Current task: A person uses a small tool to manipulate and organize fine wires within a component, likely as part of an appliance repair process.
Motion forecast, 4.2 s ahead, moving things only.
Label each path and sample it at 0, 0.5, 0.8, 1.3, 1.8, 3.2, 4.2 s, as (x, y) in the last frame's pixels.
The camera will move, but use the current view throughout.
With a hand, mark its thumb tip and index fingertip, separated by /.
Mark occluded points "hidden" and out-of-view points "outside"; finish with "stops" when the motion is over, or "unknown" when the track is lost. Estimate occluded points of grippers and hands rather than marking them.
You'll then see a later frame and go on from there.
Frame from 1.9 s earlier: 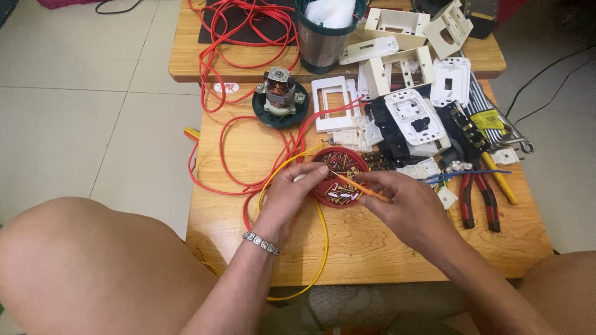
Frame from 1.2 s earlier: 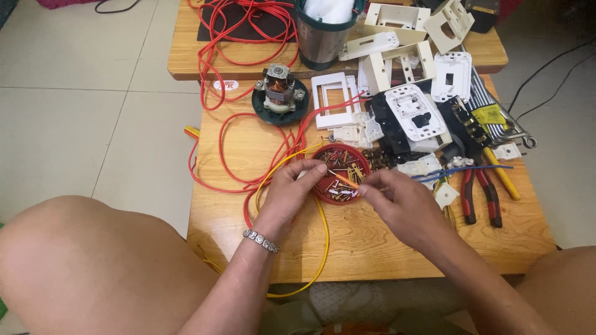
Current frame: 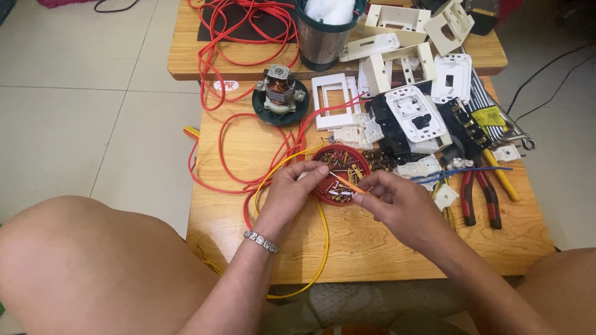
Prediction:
orange screwdriver: (359, 190) (356, 190) (355, 192) (357, 191) (376, 185) (375, 169) (370, 178)
small white plastic switch part: (304, 175) (302, 176) (302, 176) (304, 176) hidden (341, 158) hidden
long red wire: (265, 180) (265, 180) (265, 180) (265, 180) (265, 180) (265, 180) (276, 157)
left hand: (327, 173)/(327, 167) (328, 170)/(326, 166) (328, 172)/(328, 167) (328, 175)/(328, 172) (324, 186)/(320, 180) (333, 155)/(315, 133) (287, 168)/(281, 148)
right hand: (360, 201)/(361, 190) (358, 200)/(355, 193) (364, 193)/(350, 195) (360, 202)/(352, 192) (382, 200)/(378, 191) (350, 167)/(350, 172) (363, 194)/(362, 186)

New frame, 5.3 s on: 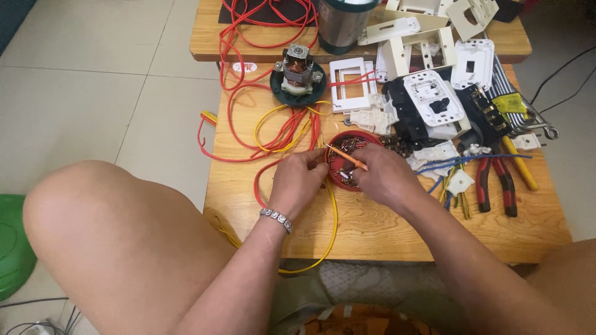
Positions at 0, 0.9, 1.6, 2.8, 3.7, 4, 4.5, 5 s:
orange screwdriver: (351, 159) (340, 161) (340, 162) (388, 154) (399, 154) (402, 152) (391, 156) (393, 152)
left hand: (325, 169)/(324, 156) (323, 166)/(326, 156) (324, 167)/(326, 153) (328, 163)/(325, 151) (321, 164)/(322, 150) (327, 160)/(327, 145) (324, 157)/(330, 152) (342, 162)/(346, 151)
right hand: (358, 176)/(355, 172) (353, 180)/(341, 172) (354, 179)/(342, 168) (388, 177)/(377, 159) (388, 165)/(390, 155) (392, 162)/(395, 158) (384, 165)/(391, 149) (388, 163)/(390, 150)

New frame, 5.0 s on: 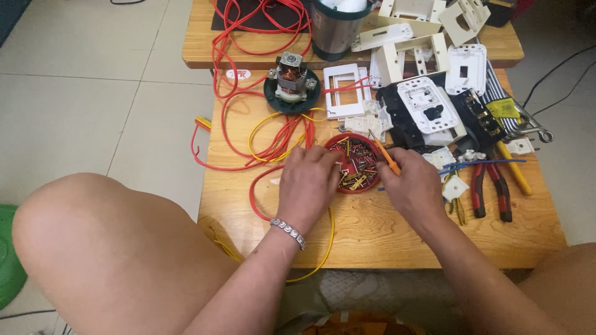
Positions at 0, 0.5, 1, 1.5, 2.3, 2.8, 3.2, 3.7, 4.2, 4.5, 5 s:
orange screwdriver: (387, 156) (397, 156) (389, 150) (360, 160) (358, 160) (360, 158) (361, 156) (361, 158) (358, 161) (361, 160) (368, 162)
left hand: (337, 167)/(341, 156) (344, 173)/(342, 165) (344, 174)/(343, 166) (343, 174)/(342, 166) (342, 175)/(341, 164) (342, 175)/(340, 167) (342, 175)/(340, 165) (342, 175)/(339, 168) (342, 175)/(339, 169) (344, 175)/(339, 169) (344, 174)/(345, 170)
right hand: (382, 168)/(384, 155) (389, 167)/(387, 156) (387, 163)/(387, 146) (364, 171)/(358, 157) (361, 171)/(359, 158) (363, 170)/(360, 156) (365, 168)/(361, 155) (365, 170)/(362, 157) (360, 172)/(358, 159) (365, 171)/(361, 157) (373, 174)/(370, 161)

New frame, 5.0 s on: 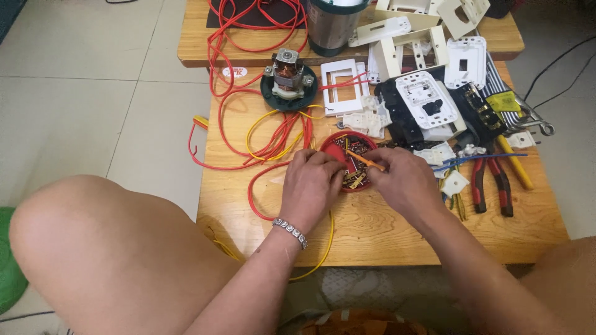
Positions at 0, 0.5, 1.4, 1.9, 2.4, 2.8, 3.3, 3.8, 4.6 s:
orange screwdriver: (366, 161) (374, 169) (375, 163) (365, 150) (357, 154) (356, 155) (358, 159) (358, 159) (353, 168)
electric motor with green base: (288, 81) (288, 81) (288, 81) (288, 81) (294, 78) (295, 82) (295, 94) (289, 115) (280, 102)
left hand: (342, 173)/(343, 169) (341, 170)/(341, 165) (341, 170)/(340, 161) (318, 143)/(321, 142) (303, 96)/(278, 45) (301, 92)/(283, 45) (306, 92)/(283, 90) (296, 136)/(249, 79) (303, 105)/(250, 80)
right hand: (371, 173)/(368, 160) (380, 180)/(374, 166) (381, 174)/(377, 161) (374, 166)/(373, 154) (367, 168)/(365, 159) (366, 168)/(364, 160) (368, 174)/(366, 162) (367, 174)/(364, 163) (356, 184)/(356, 172)

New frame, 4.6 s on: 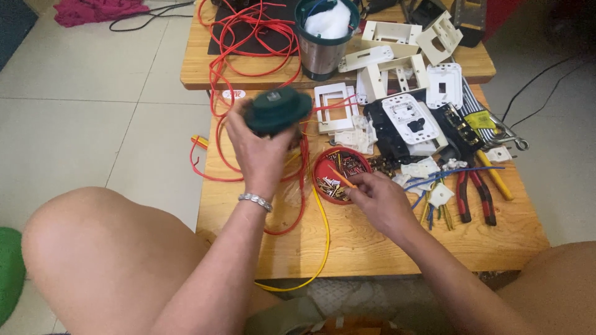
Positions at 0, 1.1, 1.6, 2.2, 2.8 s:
orange screwdriver: (346, 181) (354, 179) (350, 165) (354, 167) (363, 150)
electric motor with green base: (277, 119) (296, 156) (308, 155) (320, 158) (323, 145)
left hand: (298, 123)/(250, 100) (296, 143)/(272, 156) (309, 144)/(284, 151) (317, 142)/(301, 143) (284, 120)/(300, 127)
right hand: (350, 196)/(350, 184) (362, 190)/(357, 187) (336, 167)/(334, 175) (325, 176)/(337, 176) (336, 177)/(351, 139)

